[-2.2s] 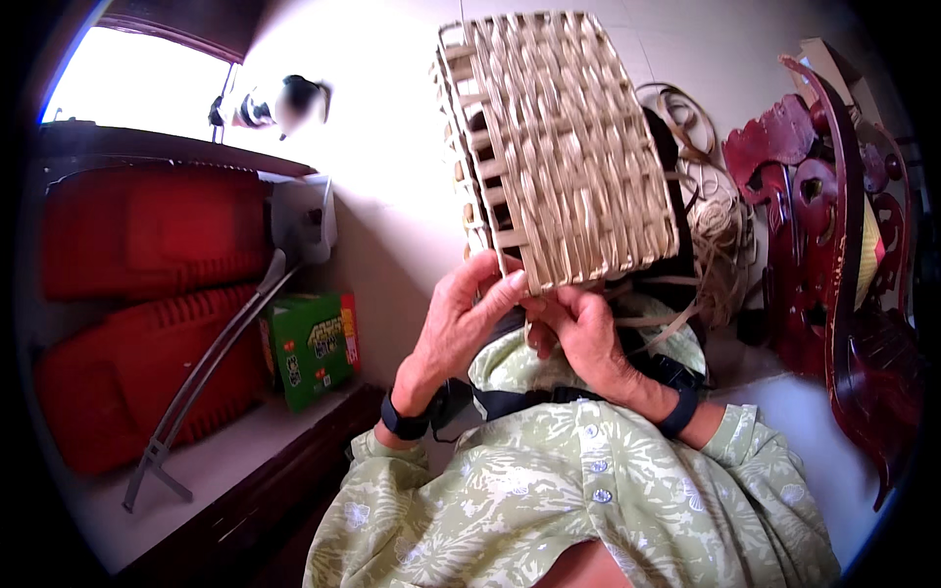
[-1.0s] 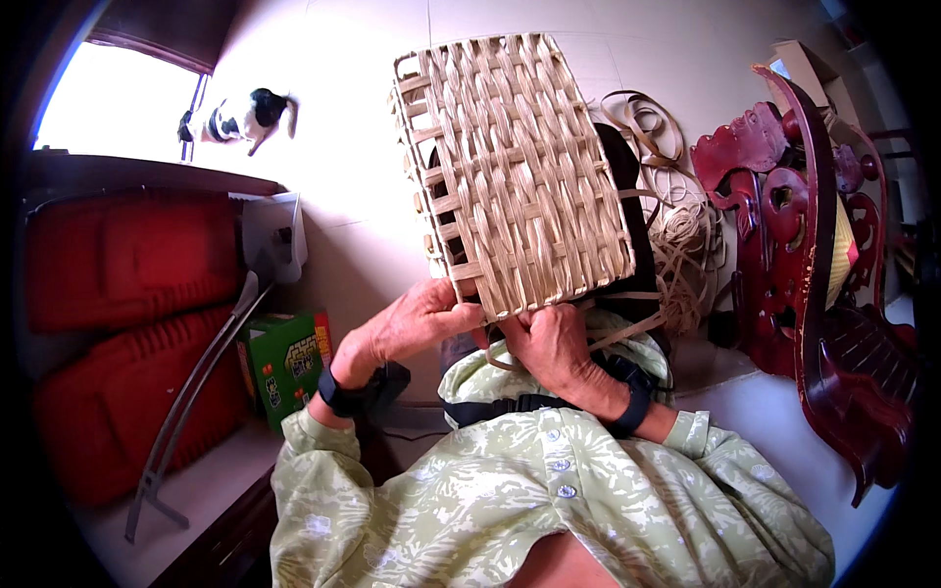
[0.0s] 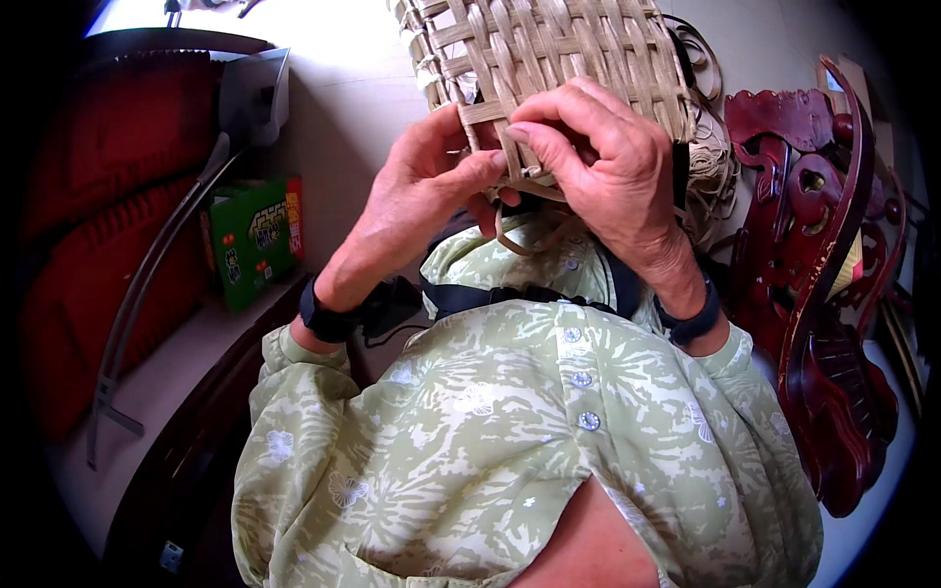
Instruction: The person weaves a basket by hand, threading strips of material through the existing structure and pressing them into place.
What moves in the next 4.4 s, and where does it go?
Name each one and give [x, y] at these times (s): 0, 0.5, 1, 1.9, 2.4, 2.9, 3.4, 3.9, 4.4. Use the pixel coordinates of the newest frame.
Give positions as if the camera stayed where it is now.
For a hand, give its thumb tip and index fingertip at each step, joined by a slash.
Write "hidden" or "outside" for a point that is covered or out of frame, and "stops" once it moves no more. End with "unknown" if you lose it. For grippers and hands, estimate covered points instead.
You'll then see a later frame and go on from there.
woven tan basket: [559, 66] [553, 67] [540, 57] [507, 68] [550, 68] [525, 44] [506, 36] [540, 66] [533, 54]
long tan weaving strip: [512, 244] [508, 245] [505, 242] [513, 178] [529, 93] [748, 198] [536, 109] [742, 199] [546, 144]
left hand: [499, 150]/[511, 133] [478, 153]/[491, 139] [463, 142]/[462, 133] [515, 179]/[523, 154] [545, 177]/[532, 171] [530, 182]/[520, 175] [538, 176]/[528, 169] [529, 192]/[519, 185] [534, 185]/[521, 177]
right hand: [525, 132]/[528, 116] [528, 193]/[541, 166] [512, 164]/[515, 146] [556, 139]/[576, 116] outside unknown

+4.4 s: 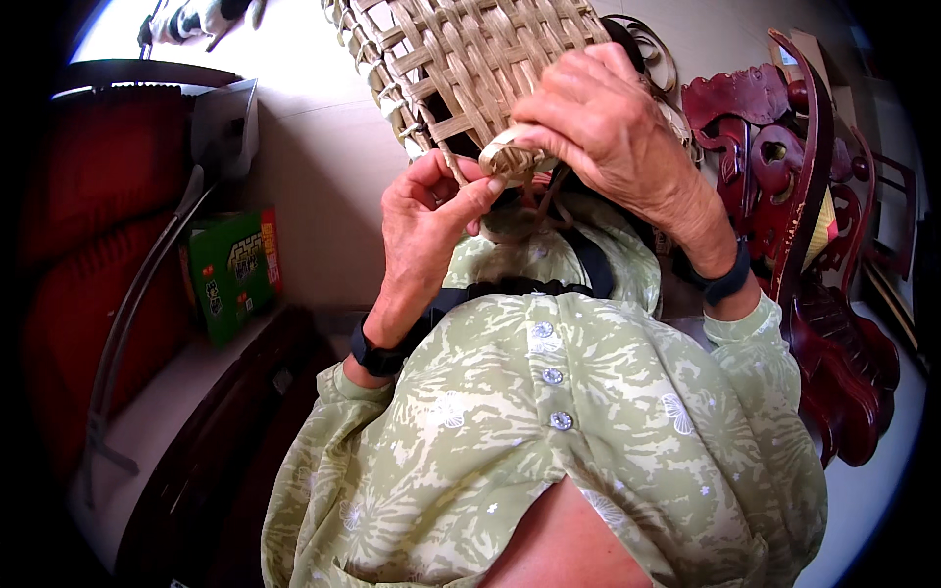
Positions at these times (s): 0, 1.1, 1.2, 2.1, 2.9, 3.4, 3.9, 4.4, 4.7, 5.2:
woven tan basket: [482, 62] [488, 59] [487, 59] [483, 62] [490, 68] [485, 68] [491, 65] [500, 69] [502, 69] [491, 72]
long tan weaving strip: [503, 143] [487, 157] [505, 152] [710, 124] [669, 141] [557, 123] [557, 146] [676, 136] [634, 150] [546, 135]
right hand: [535, 131]/[527, 106] [530, 168]/[539, 151] [524, 142]/[536, 135] unknown

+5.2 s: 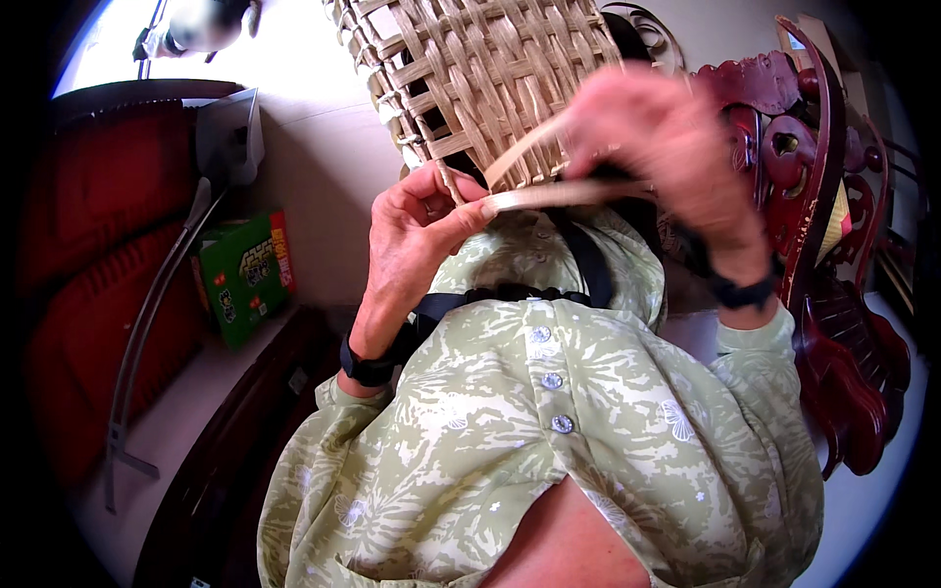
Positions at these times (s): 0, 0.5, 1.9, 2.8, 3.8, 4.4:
woven tan basket: [482, 76] [492, 81] [487, 85] [498, 95] stops
long tan weaving strip: [537, 144] [608, 122] [673, 134] [505, 221] [503, 205] [623, 239]
left hand: [491, 205]/[478, 201] [491, 212]/[478, 205] [490, 216]/[478, 209] [496, 220]/[483, 202] [470, 176]/[485, 186] [478, 197]/[500, 202]
right hand: [579, 122]/[564, 142] [849, 101]/[845, 79] [880, 118]/[864, 102] [532, 254]/[548, 252] [502, 214]/[513, 214] [502, 210]/[513, 206]

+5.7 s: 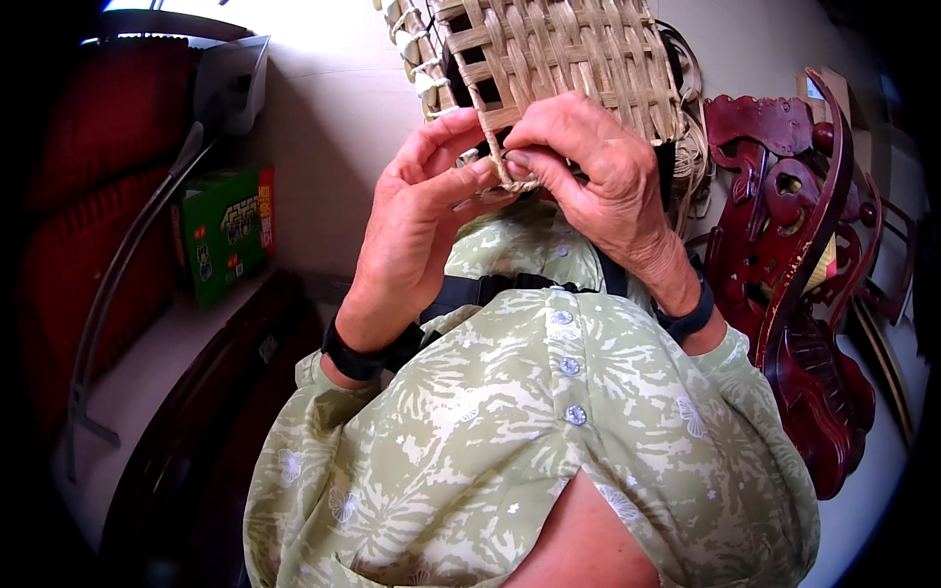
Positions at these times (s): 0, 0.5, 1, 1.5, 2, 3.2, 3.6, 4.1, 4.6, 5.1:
woven tan basket: [541, 62] [538, 57] [537, 50] [542, 36] [541, 37] [584, 86] [591, 81] [590, 65] [589, 48] [591, 50]
long tan weaving strip: [507, 171] [504, 174] [505, 170] [504, 159] [497, 167] [450, 221] stops
left hand: [488, 160]/[479, 118] [484, 165]/[462, 120] [476, 152]/[443, 109] [453, 106]/[448, 99] [486, 108]/[494, 114] [474, 153]/[491, 139] stops
right hand: [526, 154]/[529, 141] [531, 177]/[530, 160] [528, 169]/[527, 158] [521, 178]/[539, 177] [502, 205]/[530, 197] [586, 169]/[630, 164] [596, 171]/[621, 164] [602, 167]/[618, 153] stops

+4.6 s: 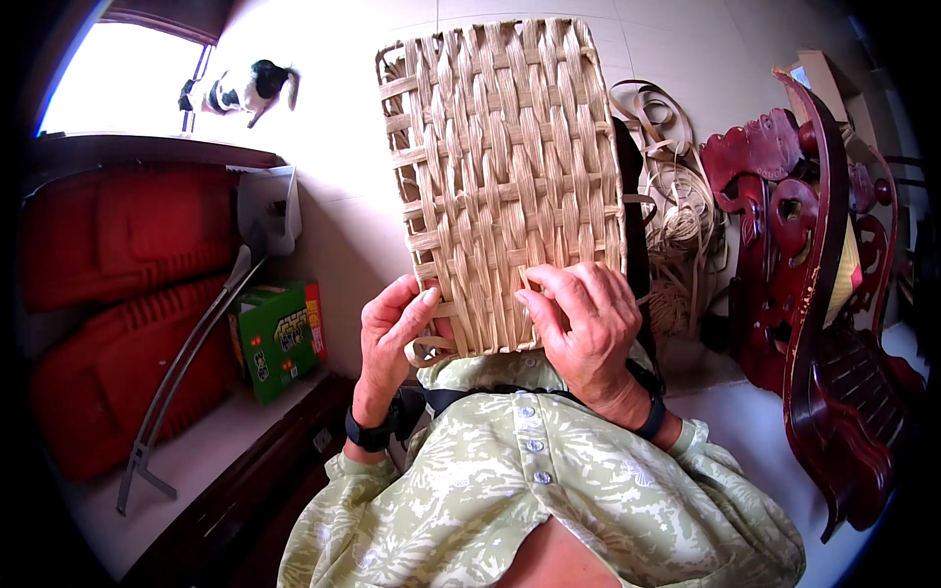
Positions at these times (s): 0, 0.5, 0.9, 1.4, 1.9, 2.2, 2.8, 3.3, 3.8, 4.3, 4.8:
woven tan basket: [504, 184] [506, 186] [509, 207] [510, 215] [507, 212] [507, 210] [505, 187] [494, 183] [495, 185] [498, 193] [501, 212]
right hand: [529, 291]/[537, 276] [528, 299]/[532, 282] [533, 306]/[536, 288] [539, 305]/[546, 291] [530, 304]/[542, 292] [540, 290]/[551, 292] [543, 298]/[531, 281] [543, 300]/[531, 280] [542, 303]/[526, 281] [543, 300]/[537, 285] [551, 304]/[544, 290]

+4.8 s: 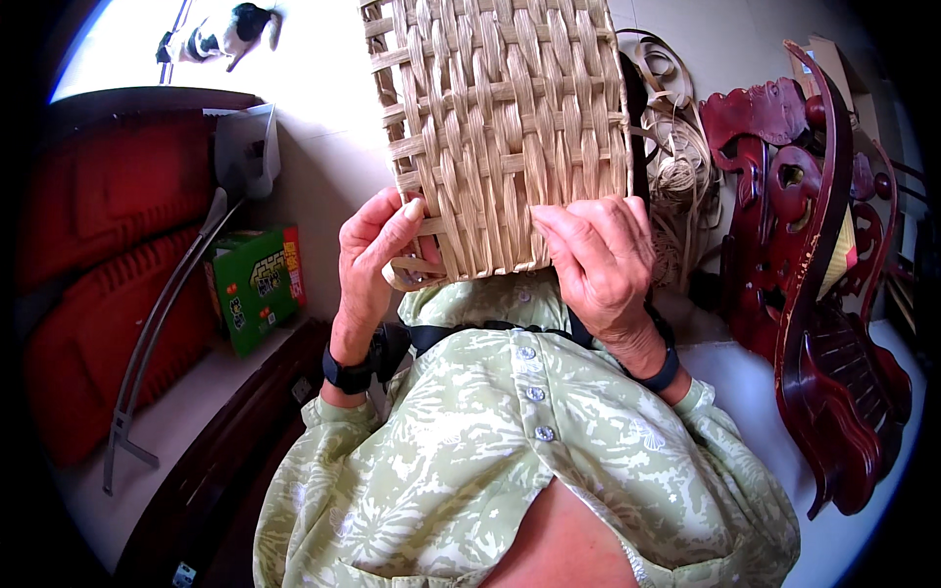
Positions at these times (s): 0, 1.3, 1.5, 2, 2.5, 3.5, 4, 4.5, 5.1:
right hand: [551, 229]/[546, 210] [550, 233]/[547, 212] [550, 233]/[547, 212] [563, 232]/[559, 215] [574, 254]/[573, 234] [559, 224]/[552, 189] [579, 217]/[584, 193] [575, 217]/[579, 207] [549, 234]/[558, 221]

